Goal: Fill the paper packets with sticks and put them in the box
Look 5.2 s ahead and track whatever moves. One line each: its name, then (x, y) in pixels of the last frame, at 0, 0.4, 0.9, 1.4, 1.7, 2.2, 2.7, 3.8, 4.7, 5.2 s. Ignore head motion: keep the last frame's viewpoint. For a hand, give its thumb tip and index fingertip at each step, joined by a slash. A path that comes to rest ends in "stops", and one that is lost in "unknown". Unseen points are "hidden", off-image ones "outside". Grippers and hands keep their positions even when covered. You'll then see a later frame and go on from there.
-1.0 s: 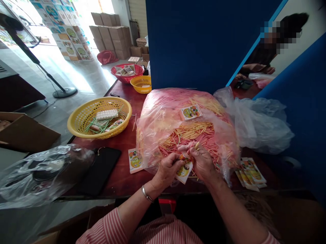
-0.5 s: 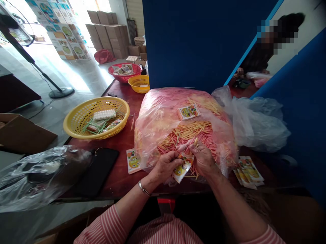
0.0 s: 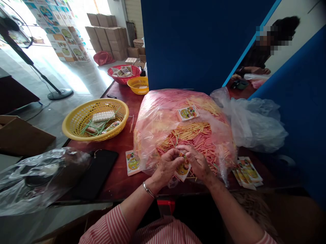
printed paper packet: (183, 167) (196, 161) (245, 171) (247, 170) (249, 170) (251, 169) stops
printed paper packet: (133, 162) (133, 162) (133, 162) (133, 161) (133, 161) (129, 156) (166, 159) (188, 168) (187, 166) (188, 160)
bunch of pink sticks: hidden hidden hidden hidden hidden hidden (210, 137) (199, 146) (190, 148) hidden
left hand: (187, 158)/(182, 158) (190, 159)/(188, 157) (132, 159)/(130, 156) (134, 158)/(129, 157) (132, 158)/(129, 157) (124, 156)/(123, 157) (163, 154)/(162, 155) (185, 162)/(185, 165) (185, 160)/(184, 160) (188, 158)/(187, 158)
right hand: (190, 152)/(181, 147) (203, 159)/(202, 157) (245, 159)/(243, 153) (212, 144)/(206, 143) (211, 142)/(208, 142) (211, 141)/(207, 140) (209, 136)/(205, 136) (202, 143)/(199, 142) (195, 149)/(191, 138) (194, 160)/(192, 154)

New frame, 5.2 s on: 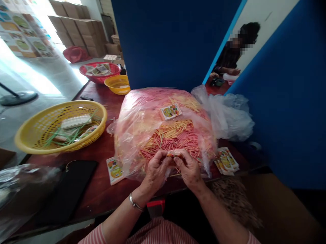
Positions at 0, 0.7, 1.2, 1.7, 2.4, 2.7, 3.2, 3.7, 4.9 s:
printed paper packet: (172, 159) (228, 160) stops
printed paper packet: (115, 169) (115, 169) (115, 167) (113, 168) (156, 166) (170, 164) (172, 169) (172, 171) (173, 169)
bunch of pink sticks: hidden hidden hidden hidden (196, 131) (196, 131) (187, 140) (188, 141) (186, 146)
left hand: (172, 157)/(171, 157) (116, 171)/(114, 170) (115, 167)/(110, 164) (110, 168)/(110, 170) (151, 160)/(151, 161) (165, 158)/(168, 161) (170, 163)/(171, 165) (173, 166)/(171, 170) (174, 165)/(171, 167)
right hand: (178, 158)/(175, 153) (206, 147)/(201, 140) (185, 142)/(182, 142) (188, 136)/(181, 135) (193, 131)/(191, 130) (194, 131)/(193, 130) (184, 142)/(184, 142) (185, 142)/(184, 142) (183, 147)/(181, 147)

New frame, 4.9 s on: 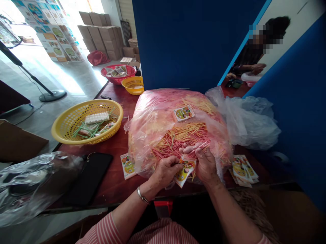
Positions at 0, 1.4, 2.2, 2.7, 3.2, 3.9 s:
printed paper packet: (185, 171) (240, 167) (249, 167) stops
printed paper packet: (128, 165) (128, 165) (128, 165) (128, 162) (127, 161) (134, 158)
left hand: (184, 167)/(181, 168) (156, 167)/(156, 163) (132, 166)/(131, 164) (129, 160)/(123, 159) (125, 162)/(121, 158) (127, 157)/(120, 153)
right hand: (196, 149)/(193, 149) (243, 161)/(243, 157) (218, 150)/(211, 145) (210, 144)/(207, 143) (210, 146)/(208, 144) (207, 137)/(204, 137)

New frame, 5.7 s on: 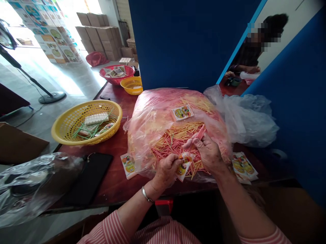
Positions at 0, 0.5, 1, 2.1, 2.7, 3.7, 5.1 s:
printed paper packet: (183, 166) (182, 167) (183, 165) (250, 162) (245, 165) stops
printed paper packet: (129, 165) (129, 165) (129, 165) (129, 165) (129, 165) (116, 164) (178, 163)
bunch of pink sticks: (199, 136) (199, 138) (189, 142) hidden hidden hidden hidden
left hand: (181, 161)/(181, 164) (181, 161)/(181, 164) (181, 159)/(181, 160) (191, 173)/(191, 174) (121, 163)/(120, 162) (117, 161)/(117, 162) (179, 160)/(178, 161)
right hand: (194, 139)/(192, 141) (194, 141)/(191, 142) (186, 147)/(185, 147) (251, 157)/(250, 153) (207, 149)/(202, 146) (208, 146)/(203, 147) (201, 136)/(195, 136)

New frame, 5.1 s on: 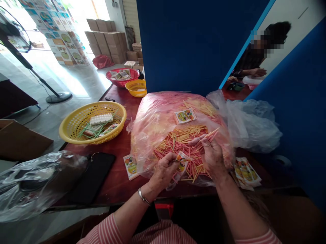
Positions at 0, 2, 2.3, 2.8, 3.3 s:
bunch of pink and yellow sticks: (208, 138) (190, 150) (193, 150) hidden hidden
right hand: (204, 140)/(198, 139) (195, 143)/(184, 143) (199, 142)/(188, 139) (197, 148)/(192, 148) (203, 142)/(204, 139)

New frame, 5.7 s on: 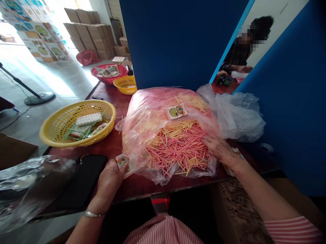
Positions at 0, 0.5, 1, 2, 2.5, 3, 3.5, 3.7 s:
printed paper packet: (122, 162) (120, 160) (117, 150) (178, 168) (177, 157) stops
bunch of pink and yellow sticks: hidden hidden (205, 135) (195, 139) (184, 141) (182, 148) hidden hidden
left hand: (125, 164)/(119, 165) (119, 163)/(117, 162) (117, 156)/(113, 153) (176, 162)/(176, 165) (179, 153)/(178, 154) (177, 155)/(177, 157) stops
right hand: (208, 145)/(203, 143) (208, 143)/(205, 143) (205, 136)/(201, 135) (191, 142)/(189, 142) (183, 143)/(180, 135) (186, 139)/(176, 138) (186, 140)/(175, 140) (179, 148)/(172, 138)

